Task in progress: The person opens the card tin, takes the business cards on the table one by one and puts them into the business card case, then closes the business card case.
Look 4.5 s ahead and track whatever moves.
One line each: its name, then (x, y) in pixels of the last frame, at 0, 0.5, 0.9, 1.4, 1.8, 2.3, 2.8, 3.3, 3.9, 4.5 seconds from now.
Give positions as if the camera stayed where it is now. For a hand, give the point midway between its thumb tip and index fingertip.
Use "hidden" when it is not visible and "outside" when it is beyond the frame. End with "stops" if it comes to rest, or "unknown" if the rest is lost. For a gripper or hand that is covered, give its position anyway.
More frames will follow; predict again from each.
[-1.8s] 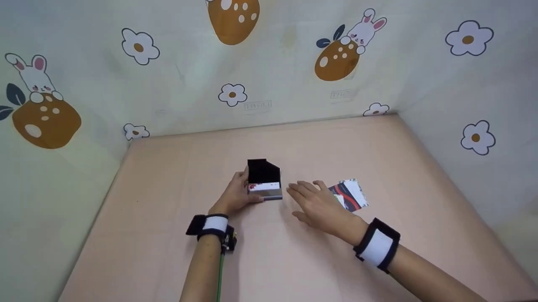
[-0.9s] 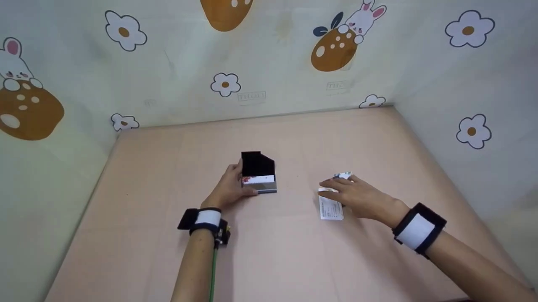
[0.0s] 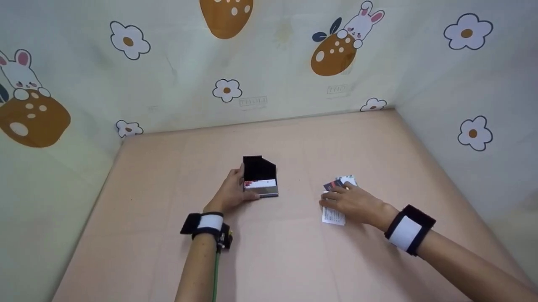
white business card with printed text: (334, 211) (337, 213) (336, 211) (336, 209) (335, 208) (336, 206) (333, 200) (330, 194) (311, 185) (290, 176)
right hand: (330, 207) (335, 204) (337, 205) (338, 202) (339, 204) (338, 202) (336, 200) (334, 197) (315, 192) (294, 184)

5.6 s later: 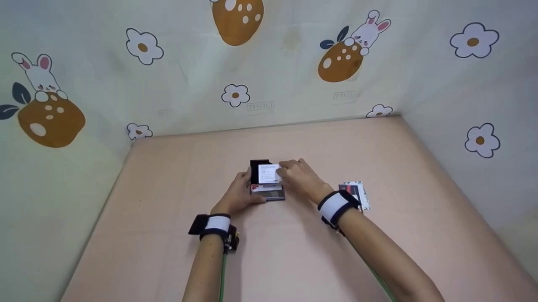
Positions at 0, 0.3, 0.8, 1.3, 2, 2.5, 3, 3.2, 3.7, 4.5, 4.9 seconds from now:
white business card with printed text: (271, 174) (267, 176) (264, 177) (264, 180) (263, 182) (262, 185) (262, 187) (261, 188) (261, 187) (266, 186) (266, 186)
right hand: (276, 179) (272, 181) (268, 182) (268, 184) (268, 188) (267, 193) (267, 195) (267, 197) (267, 195) (308, 199) (325, 206)

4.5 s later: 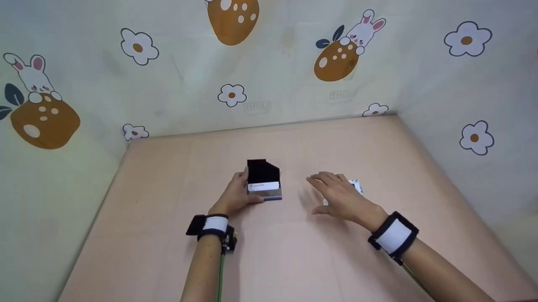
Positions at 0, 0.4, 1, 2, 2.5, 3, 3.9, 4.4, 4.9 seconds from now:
white business card with red flowers: (344, 201) (344, 201) (339, 203) (339, 202) (339, 203) (338, 203) (339, 202) (333, 200) (325, 197)
right hand: (306, 198) (323, 205) (343, 209) (346, 206) (346, 205) (346, 205) (347, 204) (341, 202) (334, 199)

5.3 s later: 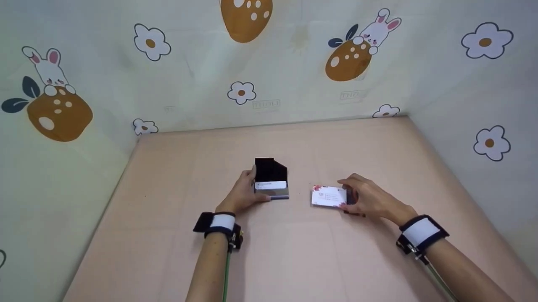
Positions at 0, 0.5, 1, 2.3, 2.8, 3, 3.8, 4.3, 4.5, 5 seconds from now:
white business card with red flowers: (329, 196) (320, 193) (308, 189) (279, 180) (273, 179) (273, 179) (271, 179) (270, 180) stops
right hand: (336, 198) (326, 194) (315, 191) (286, 182) (280, 183) (279, 182) (276, 183) (276, 184) (273, 185) (269, 192)

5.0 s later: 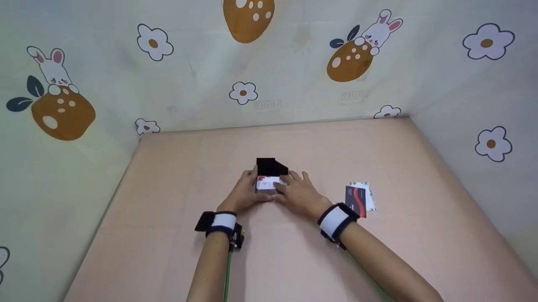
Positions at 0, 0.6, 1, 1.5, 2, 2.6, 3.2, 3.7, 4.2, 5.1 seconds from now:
dark business card with red stripe: (356, 201) (356, 201) (356, 201) (356, 201) (356, 201) (356, 201) (368, 202) (369, 201) (363, 204) (357, 206)
right hand: (270, 192) (270, 195) (272, 195) (294, 192) (316, 201) (342, 205) (355, 205) (356, 198) (356, 202) (354, 207)

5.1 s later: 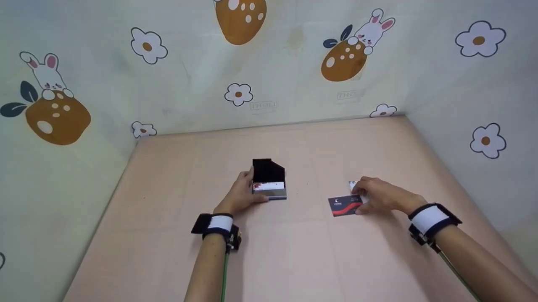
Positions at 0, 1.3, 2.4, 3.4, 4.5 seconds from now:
dark business card with red stripe: (346, 206) (328, 199) (293, 180) (269, 182) (263, 181)
right hand: (351, 206) (337, 203) (306, 182) (281, 182) (274, 183)

